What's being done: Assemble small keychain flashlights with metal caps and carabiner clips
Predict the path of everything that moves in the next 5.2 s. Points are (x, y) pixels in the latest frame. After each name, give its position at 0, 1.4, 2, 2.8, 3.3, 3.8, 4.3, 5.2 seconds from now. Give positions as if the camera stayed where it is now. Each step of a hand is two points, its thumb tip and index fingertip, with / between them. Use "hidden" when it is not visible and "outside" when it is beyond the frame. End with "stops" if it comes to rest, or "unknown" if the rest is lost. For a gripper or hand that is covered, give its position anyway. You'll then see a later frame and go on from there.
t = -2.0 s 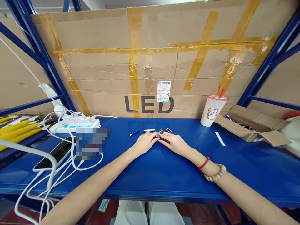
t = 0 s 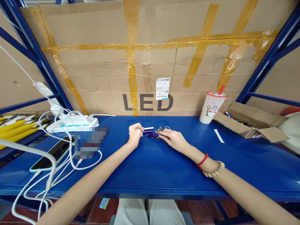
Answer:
purple keychain flashlight: (154, 136) (155, 136) (154, 136) (154, 136) (153, 137) (154, 137) (154, 133) (148, 129)
left hand: (141, 131)/(141, 132) (144, 134)/(147, 131) (143, 134)/(147, 131) (143, 130)/(147, 129) (144, 131)/(142, 131) (148, 133)/(152, 128) (158, 133)/(159, 135) (154, 128)/(151, 131)
right hand: (160, 136)/(157, 134) (160, 136)/(156, 134) (160, 137)/(156, 134) (160, 137)/(156, 134) (160, 137)/(156, 134) (161, 136)/(155, 135) (160, 133)/(156, 132) (160, 129)/(159, 132)

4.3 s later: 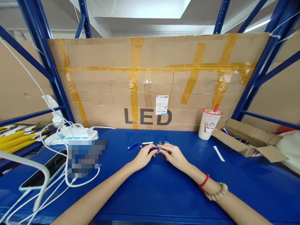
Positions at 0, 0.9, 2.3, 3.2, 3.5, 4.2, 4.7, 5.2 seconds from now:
purple keychain flashlight: (154, 149) (147, 145) (153, 150) (158, 147) (156, 148) (156, 148) (158, 144) (169, 138)
left hand: (158, 149)/(159, 151) (154, 143)/(151, 147) (158, 150)/(156, 153) (158, 150)/(160, 151) (158, 150)/(159, 151) (158, 150)/(159, 147) (156, 149)/(156, 143) (149, 146)/(150, 144)
right hand: (160, 149)/(155, 148) (160, 145)/(159, 148) (159, 155)/(160, 160) (163, 147)/(160, 146) (162, 149)/(158, 147) (160, 150)/(156, 142) (164, 143)/(162, 142) (174, 141)/(173, 136)

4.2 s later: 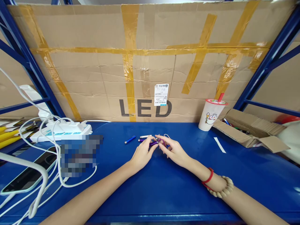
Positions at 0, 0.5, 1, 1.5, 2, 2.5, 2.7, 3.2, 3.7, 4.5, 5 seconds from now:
purple keychain flashlight: (155, 143) (157, 138) (169, 131) (164, 132) stops
purple keychain flashlight: (142, 141) (142, 141) (142, 141) (147, 144) (149, 144) (150, 147) (150, 148) (151, 149) (153, 146) (152, 148) (151, 147)
left hand: (157, 144)/(158, 141) (154, 143)/(155, 136) (148, 140)/(148, 138) (150, 143)/(149, 141) (156, 144)/(154, 143) (158, 145)/(154, 145) (158, 145)/(155, 146) (158, 146)/(154, 149) (158, 146)/(155, 147) (158, 149)/(156, 149) (156, 145)/(153, 148)
right hand: (160, 145)/(155, 136) (164, 137)/(161, 135) (174, 134)/(172, 128) (165, 139)/(164, 138) (161, 145)/(159, 144) (162, 146)/(161, 145) (161, 146)/(161, 144) (162, 141)/(160, 141) (160, 145)/(158, 143) (158, 149)/(156, 146) (160, 148)/(157, 146)

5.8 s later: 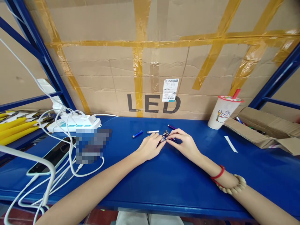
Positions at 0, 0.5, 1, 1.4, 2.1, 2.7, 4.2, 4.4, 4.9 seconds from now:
left hand: (165, 141)/(163, 142) (165, 143)/(163, 144) (162, 141)/(161, 143) (162, 139)/(162, 140) (165, 139)/(166, 141) (162, 139)/(163, 136) (166, 142)/(167, 139) (165, 141)/(166, 136) (163, 139)/(162, 134)
right hand: (168, 140)/(167, 139) (168, 143)/(165, 142) (167, 146)/(162, 142) (169, 140)/(165, 136) (167, 144)/(163, 142) (167, 144)/(163, 142) (169, 142)/(166, 140) stops

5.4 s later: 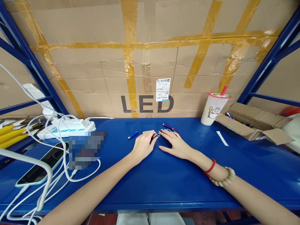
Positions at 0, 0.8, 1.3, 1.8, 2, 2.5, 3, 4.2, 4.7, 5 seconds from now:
purple keychain flashlight: (153, 138) (154, 139) (154, 140) (155, 141) (157, 140) (159, 140) (159, 140) (160, 144) (160, 142) (160, 141)
left hand: (156, 136)/(156, 135) (157, 137)/(157, 136) (157, 138)/(157, 138) (159, 140)/(158, 139) (160, 140)/(160, 138) (160, 141)/(163, 139) (160, 141)/(162, 139) (160, 144)/(160, 146) (161, 143)/(162, 143) (161, 142)/(163, 141)
right hand: (159, 147)/(158, 133) (162, 142)/(158, 134) (164, 139)/(161, 138) (163, 141)/(165, 141) (164, 136)/(163, 135) (163, 140)/(163, 138) (162, 141)/(164, 139) (162, 144)/(164, 144) (162, 142)/(164, 143) (162, 140)/(166, 142)

